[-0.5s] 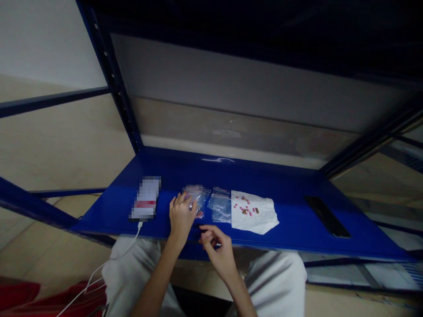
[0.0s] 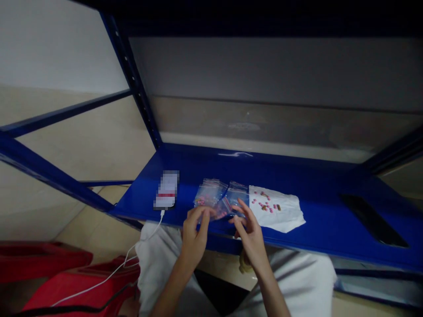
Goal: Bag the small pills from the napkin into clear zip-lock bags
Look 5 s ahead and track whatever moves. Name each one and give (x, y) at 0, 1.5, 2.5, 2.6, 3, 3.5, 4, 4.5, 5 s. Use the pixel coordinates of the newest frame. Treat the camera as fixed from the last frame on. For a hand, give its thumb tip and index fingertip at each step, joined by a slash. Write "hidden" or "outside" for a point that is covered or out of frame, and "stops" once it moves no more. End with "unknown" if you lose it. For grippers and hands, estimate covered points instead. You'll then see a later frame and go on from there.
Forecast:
small clear zip-lock bag: (221, 208) (227, 230) (235, 235) (236, 235) (264, 222) (288, 208) (286, 205) (284, 199) (282, 197)
left hand: (208, 211)/(215, 214) (228, 237)/(230, 248) (225, 243)/(229, 251) (227, 242)/(230, 251) (259, 217)/(261, 229) (284, 212)/(280, 192) (282, 213)/(279, 194) (281, 213)/(276, 193) (280, 213)/(275, 192)
right hand: (234, 217)/(238, 201) (233, 242)/(232, 244) (244, 235)/(242, 218) (243, 235)/(243, 218) (270, 222)/(259, 217) (298, 207)/(292, 204) (300, 205)/(296, 204) (296, 205)/(297, 206) (301, 203)/(300, 203)

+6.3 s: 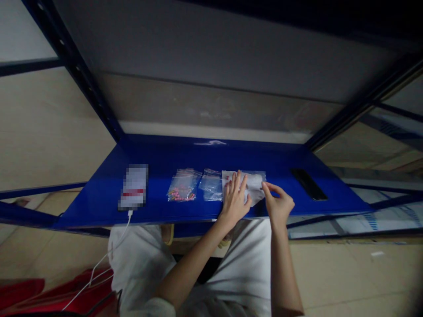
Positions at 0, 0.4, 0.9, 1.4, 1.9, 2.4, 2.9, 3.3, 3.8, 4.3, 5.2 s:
small clear zip-lock bag: (254, 181) (254, 179) (249, 174) (247, 173) (246, 174) (252, 169) (254, 187) stops
left hand: (248, 196)/(247, 176) (247, 195)/(246, 175) (246, 193)/(245, 175) (245, 192)/(244, 174) (246, 191)/(245, 175) (247, 192)/(246, 175) (234, 251)/(239, 254) (162, 270)/(153, 252) (175, 293)/(153, 281) (206, 305)/(209, 282) outside
right hand: (265, 182)/(265, 183) (264, 174)/(262, 171) (259, 174)/(259, 171) (256, 174)/(258, 171) (253, 178)/(252, 176) (262, 174)/(261, 172) (264, 183)/(269, 179) (274, 213)/(275, 207) (155, 281)/(152, 256) (198, 246)/(198, 235) (185, 259)/(183, 240)

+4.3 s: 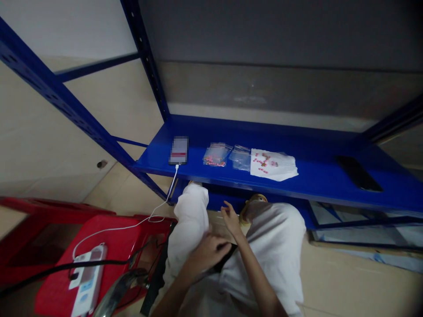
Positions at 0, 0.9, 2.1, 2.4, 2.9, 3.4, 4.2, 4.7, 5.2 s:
small clear zip-lock bag: (282, 163) (282, 163) (276, 161) (271, 145) (238, 159) (235, 166) (236, 165) (237, 166) (236, 170)
left hand: (227, 240)/(231, 228) (204, 254)/(207, 256) (234, 198)/(240, 198) (246, 172)/(241, 150) (235, 153)/(236, 154) (233, 155)/(235, 158) stops
right hand: (223, 206)/(223, 201) (213, 207)/(212, 195) (276, 158)/(275, 159) (282, 152)/(280, 150) (242, 156)/(239, 156) (240, 158)/(237, 159) (241, 158)/(237, 160) (242, 158)/(240, 164) (237, 161)/(236, 165)

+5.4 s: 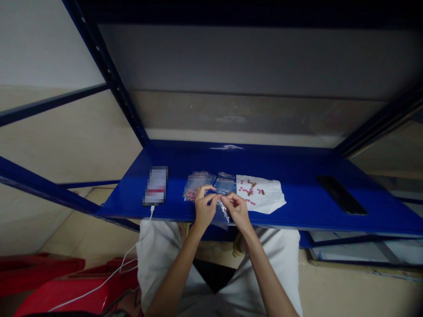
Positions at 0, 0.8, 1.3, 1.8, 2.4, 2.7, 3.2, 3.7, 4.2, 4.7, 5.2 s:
small clear zip-lock bag: (221, 212) (220, 210) (219, 200) (226, 186) stops
small clear zip-lock bag: hidden (198, 185) (198, 185) (202, 188) (223, 193) (226, 213) (225, 210) (224, 218) (231, 212) (234, 206) (238, 207)
left hand: (218, 193)/(222, 197) (214, 194)/(220, 199) (210, 193)/(215, 188) (201, 190)/(196, 187) (214, 200)/(221, 203) (213, 209)/(218, 218) (225, 215)/(223, 226) (225, 209)/(222, 225) (226, 204)/(229, 217) (228, 203)/(231, 209) (230, 213)/(231, 223)
right hand: (222, 198)/(225, 204) (222, 197)/(226, 205) (223, 195)/(223, 196) (232, 178)/(238, 171) (233, 192)/(229, 185) (232, 211)/(229, 215) (226, 216)/(226, 219) (224, 219)/(223, 220) (229, 211)/(229, 214) (240, 202)/(237, 203) (240, 209)/(236, 195)

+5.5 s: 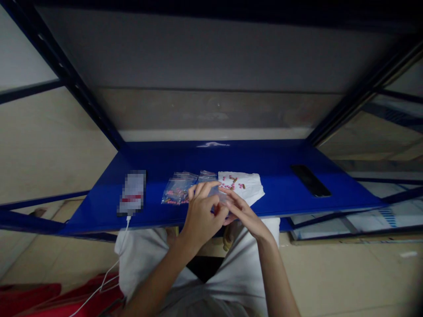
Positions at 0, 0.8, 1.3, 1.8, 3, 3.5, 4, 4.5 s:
small clear zip-lock bag: (224, 195) (254, 186) (252, 183) (251, 181) (255, 178) (249, 179) (249, 179) (253, 180)
left hand: (218, 203)/(218, 214) (243, 195)/(245, 181) (242, 195)/(242, 180) (243, 195)/(241, 180) (242, 194)/(243, 179) (240, 193)/(242, 177) stops
right hand: (225, 201)/(219, 189) (262, 182)/(257, 180) (262, 180)/(258, 178) (260, 177)/(263, 179) (266, 180)/(268, 176) (259, 181)/(259, 179) (254, 182)/(257, 181) (252, 182)/(253, 180)

